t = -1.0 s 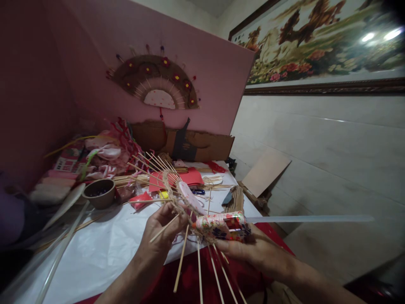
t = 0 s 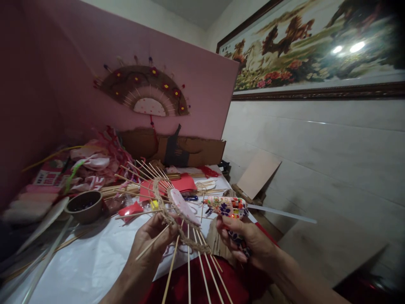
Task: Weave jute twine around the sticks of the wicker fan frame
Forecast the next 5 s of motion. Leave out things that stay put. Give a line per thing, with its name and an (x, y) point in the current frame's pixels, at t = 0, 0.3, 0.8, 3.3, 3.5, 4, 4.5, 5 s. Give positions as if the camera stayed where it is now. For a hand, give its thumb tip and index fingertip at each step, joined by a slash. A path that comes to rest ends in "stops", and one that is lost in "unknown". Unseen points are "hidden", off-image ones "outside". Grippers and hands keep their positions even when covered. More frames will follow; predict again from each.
wicker fan frame with pink dotted center and jute twine: (178, 213) (179, 212) (178, 209) (160, 198) stops
floral hot glue gun: (229, 209) (228, 208) (233, 207) (259, 188) (208, 192) (192, 209) (191, 216) (191, 215)
right hand: (224, 219)/(219, 229) (223, 218)/(221, 224) (227, 206)/(224, 210) (253, 199)/(244, 203) (204, 198)/(200, 204) (192, 220)/(190, 227) (187, 229)/(186, 240) (190, 228)/(188, 237)

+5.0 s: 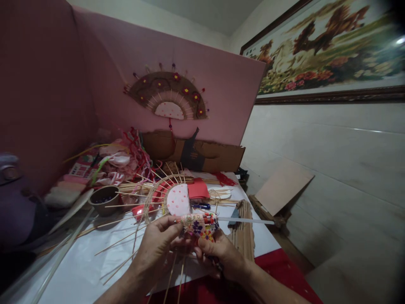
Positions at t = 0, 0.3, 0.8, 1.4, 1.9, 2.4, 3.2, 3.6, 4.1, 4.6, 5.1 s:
floral hot glue gun: (202, 225) (205, 224) (207, 224) (206, 222) (206, 222) (203, 229) (207, 223) (204, 229) (208, 226) (207, 224) (214, 216)
left hand: (189, 223)/(186, 225) (190, 223)/(189, 221) (184, 221)/(186, 212) (165, 217)/(174, 228) (178, 224)/(185, 223) (174, 223)/(181, 225) (182, 221)/(177, 219) (182, 220)/(182, 235) (171, 211)/(173, 226) (168, 207)/(168, 229) (170, 209)/(168, 230)
right hand: (199, 240)/(196, 249) (201, 237)/(197, 241) (202, 239)/(199, 242) (205, 236)/(203, 241) (203, 237)/(202, 241) (201, 248)/(198, 255) (208, 237)/(202, 239) (202, 249)/(196, 251) (207, 243)/(202, 252) (207, 240)/(201, 243) (211, 226)/(208, 230)

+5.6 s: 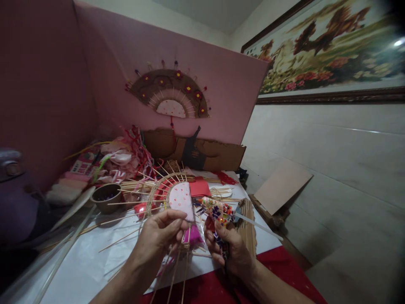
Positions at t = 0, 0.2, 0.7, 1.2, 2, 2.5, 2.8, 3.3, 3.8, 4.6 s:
floral hot glue gun: (218, 212) (218, 212) (217, 211) (214, 218) (214, 223) (214, 221) (215, 218) (215, 218) (214, 218) (210, 224)
left hand: (187, 220)/(184, 218) (186, 217)/(185, 229) (187, 217)/(188, 210) (191, 220)/(190, 227) (195, 225)/(192, 228) (196, 223)/(192, 244) (197, 224)/(197, 238) (199, 227)/(197, 238) (199, 226)/(198, 235) (190, 230)/(186, 240)
right hand: (215, 221)/(211, 225) (215, 221)/(211, 226) (216, 220)/(211, 225) (220, 230)/(209, 238) (216, 235)/(207, 249) (217, 234)/(207, 246) (220, 230)/(209, 239) (221, 229)/(209, 242) (219, 230)/(208, 237) (209, 236)/(205, 245)

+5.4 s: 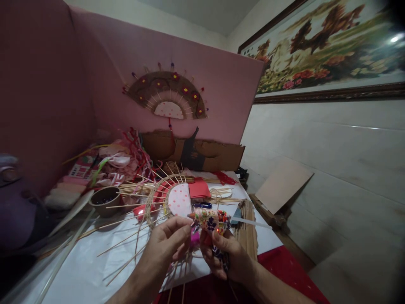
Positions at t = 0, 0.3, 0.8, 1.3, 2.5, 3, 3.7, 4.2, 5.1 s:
left hand: (193, 225)/(194, 230) (195, 227)/(192, 236) (191, 221)/(190, 231) (197, 225)/(192, 238) (191, 222)/(188, 240) (193, 226)/(187, 239) (191, 226)/(187, 240) (197, 227)/(191, 234) (189, 233)/(190, 229)
right hand: (212, 232)/(206, 241) (209, 234)/(205, 247) (213, 228)/(205, 234) (203, 236)/(200, 244) (202, 238)/(201, 250) (203, 239)/(202, 247) (203, 241)/(200, 249) (202, 233)/(202, 249) (200, 232)/(201, 250)

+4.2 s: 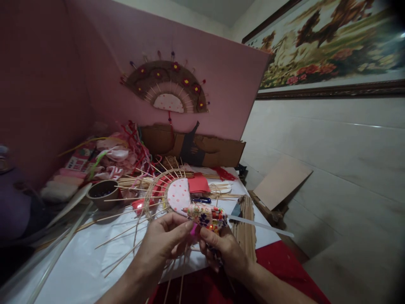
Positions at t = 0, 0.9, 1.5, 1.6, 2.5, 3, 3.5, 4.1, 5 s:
left hand: (196, 222)/(190, 228) (188, 227)/(190, 223) (192, 223)/(190, 226) (195, 220)/(188, 229) (193, 224)/(187, 229) (190, 224)/(183, 224) (193, 218)/(188, 223) (193, 222)/(190, 226) (190, 221)/(190, 226)

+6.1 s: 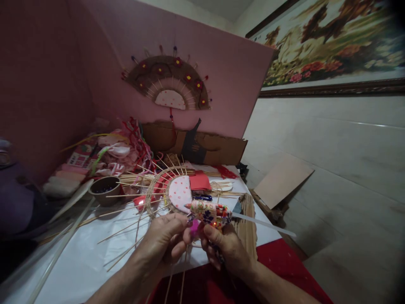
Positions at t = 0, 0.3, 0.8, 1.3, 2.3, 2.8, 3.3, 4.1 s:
floral hot glue gun: (210, 214) (210, 212) (209, 215) (204, 220) (209, 216) (207, 221) (213, 215) (215, 213)
left hand: (191, 217)/(190, 231) (194, 217)/(191, 224) (195, 218)/(191, 226) (189, 219)/(186, 226) (193, 222)/(189, 216) (190, 223)/(192, 224) (190, 212)/(191, 218) (197, 216)/(196, 221)
right hand: (205, 224)/(204, 239) (204, 222)/(202, 237) (202, 222)/(200, 240) (198, 232)/(192, 246) (202, 229)/(195, 242) (199, 233)/(189, 237) (207, 225)/(198, 239) (208, 225)/(198, 237)

